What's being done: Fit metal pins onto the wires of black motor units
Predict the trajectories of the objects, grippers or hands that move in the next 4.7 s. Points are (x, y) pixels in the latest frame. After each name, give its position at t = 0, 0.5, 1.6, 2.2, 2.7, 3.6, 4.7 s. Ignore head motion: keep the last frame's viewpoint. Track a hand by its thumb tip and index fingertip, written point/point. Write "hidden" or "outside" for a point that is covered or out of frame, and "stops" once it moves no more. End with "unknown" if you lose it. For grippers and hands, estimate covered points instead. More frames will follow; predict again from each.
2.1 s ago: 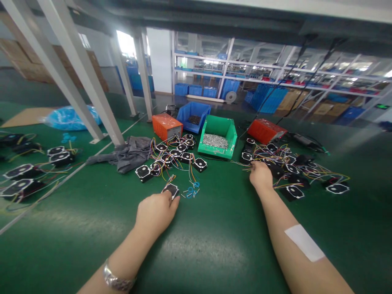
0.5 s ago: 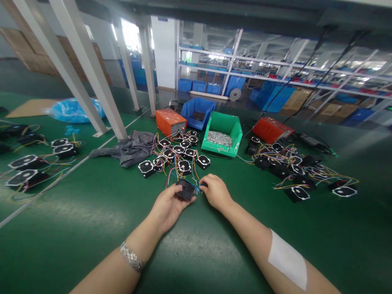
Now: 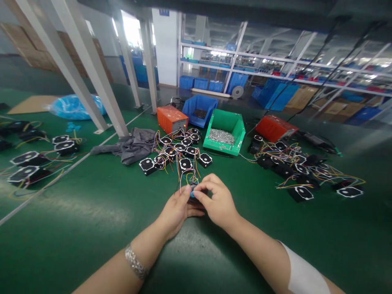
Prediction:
black motor unit with wires: (194, 196) (196, 196) (190, 192) (189, 189) (186, 184) (187, 187) (191, 189)
small blue ring: (192, 194) (193, 193) (183, 188) hidden hidden hidden hidden
left hand: (191, 186)/(197, 190) (192, 186)/(199, 192) (193, 189)/(193, 190) (187, 183)/(190, 186) (181, 178)/(189, 183) (195, 195)/(188, 183) (193, 198)/(192, 179)
right hand: (197, 190)/(196, 193) (199, 187)/(199, 190) (201, 191)/(200, 195) (204, 189)/(201, 190) (203, 186)/(199, 184) (201, 187)/(203, 186) (203, 183)/(202, 184)

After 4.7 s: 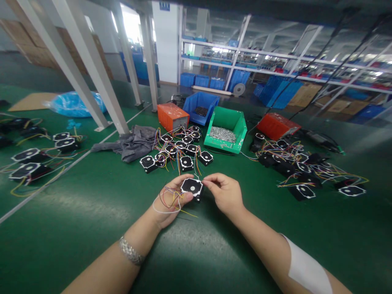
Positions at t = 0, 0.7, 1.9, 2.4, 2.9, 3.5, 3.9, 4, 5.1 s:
black motor unit with wires: (192, 187) (178, 174) (190, 194) (191, 196) (191, 197) (197, 215) (197, 215) (196, 215) (164, 176)
left hand: (194, 195)/(193, 176) (179, 178)/(174, 164) (188, 189)/(188, 180) (190, 191)/(191, 182) (190, 190)/(192, 182) (198, 209)/(195, 197) (199, 208)/(199, 198) (199, 207)/(199, 197) (172, 180)/(165, 192)
right hand: (204, 180)/(203, 182) (201, 191)/(200, 188) (212, 199)/(209, 203) (206, 182)/(201, 183) (202, 187)/(199, 188) (200, 191)/(199, 193) (198, 193)/(198, 198) (198, 193)/(196, 198) unknown

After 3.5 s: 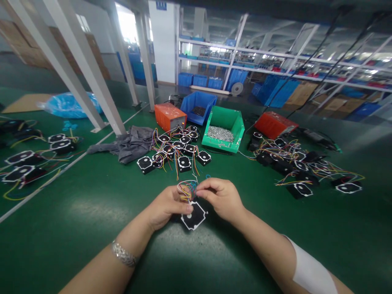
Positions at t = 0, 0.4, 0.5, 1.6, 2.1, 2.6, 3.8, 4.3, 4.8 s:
black motor unit with wires: (194, 216) (193, 215) (193, 215) (161, 176) (162, 170) stops
black motor unit with wires: (283, 167) (283, 167) (283, 167) hidden (258, 153) (183, 181) (191, 192) (196, 194) (217, 171)
small blue ring: hidden hidden hidden hidden hidden hidden (195, 197) (196, 199) (208, 175)
left hand: (195, 209)/(192, 198) (196, 208)/(196, 198) (196, 207)/(196, 197) (169, 180)/(163, 192) (187, 190)/(186, 182) (191, 188)/(194, 180) (200, 202)/(192, 199) (201, 206)/(193, 202) (180, 180)/(178, 190)

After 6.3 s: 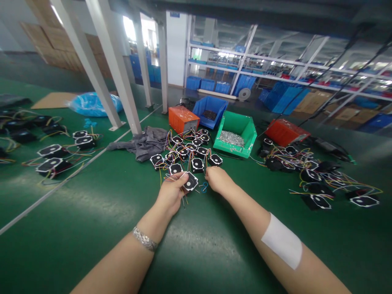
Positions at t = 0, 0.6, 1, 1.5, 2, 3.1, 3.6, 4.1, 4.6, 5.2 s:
black motor unit with wires: (189, 181) (193, 184) (194, 185) (195, 185) (194, 193) (190, 182) (194, 188) (195, 194) (200, 198) (189, 181)
left hand: (189, 174)/(188, 172) (194, 176)/(192, 175) (194, 177)/(192, 174) (195, 177)/(193, 175) (199, 182)/(197, 184) (188, 172)/(189, 174) (194, 181)/(192, 177) (198, 187)/(196, 181) (202, 192)/(199, 186) (191, 178)/(188, 171)
right hand: (207, 177)/(207, 178) (203, 187)/(207, 182) (204, 185)/(207, 185) (206, 181)/(213, 182) (208, 178)/(211, 177) (205, 191)/(207, 191) (208, 190)/(207, 192) (206, 187)/(205, 189) (205, 185)/(203, 188) (197, 187)/(198, 181)

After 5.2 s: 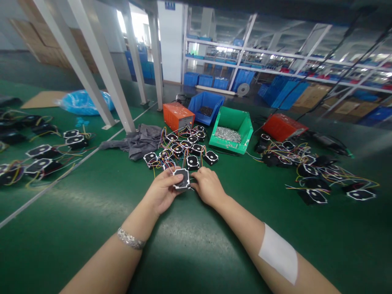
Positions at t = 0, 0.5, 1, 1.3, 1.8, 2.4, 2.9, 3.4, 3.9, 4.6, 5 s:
black motor unit with wires: (181, 179) (182, 176) (183, 178) (179, 178) (179, 177) (209, 172) (217, 169) stops
black motor unit with wires: (315, 197) (315, 197) (315, 197) (315, 197) (315, 197) (315, 197) (315, 197) (269, 196) (196, 195) (191, 187) (197, 195)
left hand: (183, 176)/(181, 169) (183, 173)/(181, 169) (190, 177)/(181, 174) (186, 175)/(178, 174) (183, 173)/(179, 171) (202, 185)/(193, 171) (200, 186)/(193, 176) (204, 188)/(200, 192) (199, 189)/(204, 186) (193, 179)/(196, 180) (194, 179)/(201, 185)
right hand: (192, 185)/(193, 178) (201, 175)/(196, 173) (194, 183)/(194, 185) (191, 187)/(186, 181) (187, 191)/(190, 171) (210, 180)/(211, 163) (237, 177)/(238, 161) unknown

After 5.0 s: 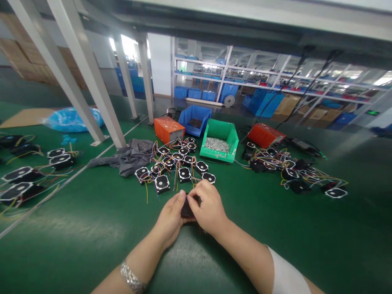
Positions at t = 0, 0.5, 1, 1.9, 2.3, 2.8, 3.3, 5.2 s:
black motor unit with wires: (189, 207) (186, 203) (186, 201) (183, 198) (181, 201) (179, 199) (170, 188) hidden
handful of metal pins: hidden hidden hidden hidden (225, 186) (222, 194) (222, 194) hidden
left hand: (185, 191)/(192, 196) (187, 189)/(190, 197) (187, 187)/(190, 195) (185, 187)/(188, 194) (183, 188)/(185, 194) (180, 188)/(183, 194) (166, 183)/(171, 179) unknown
right hand: (189, 196)/(188, 200) (222, 139)/(222, 139) unknown

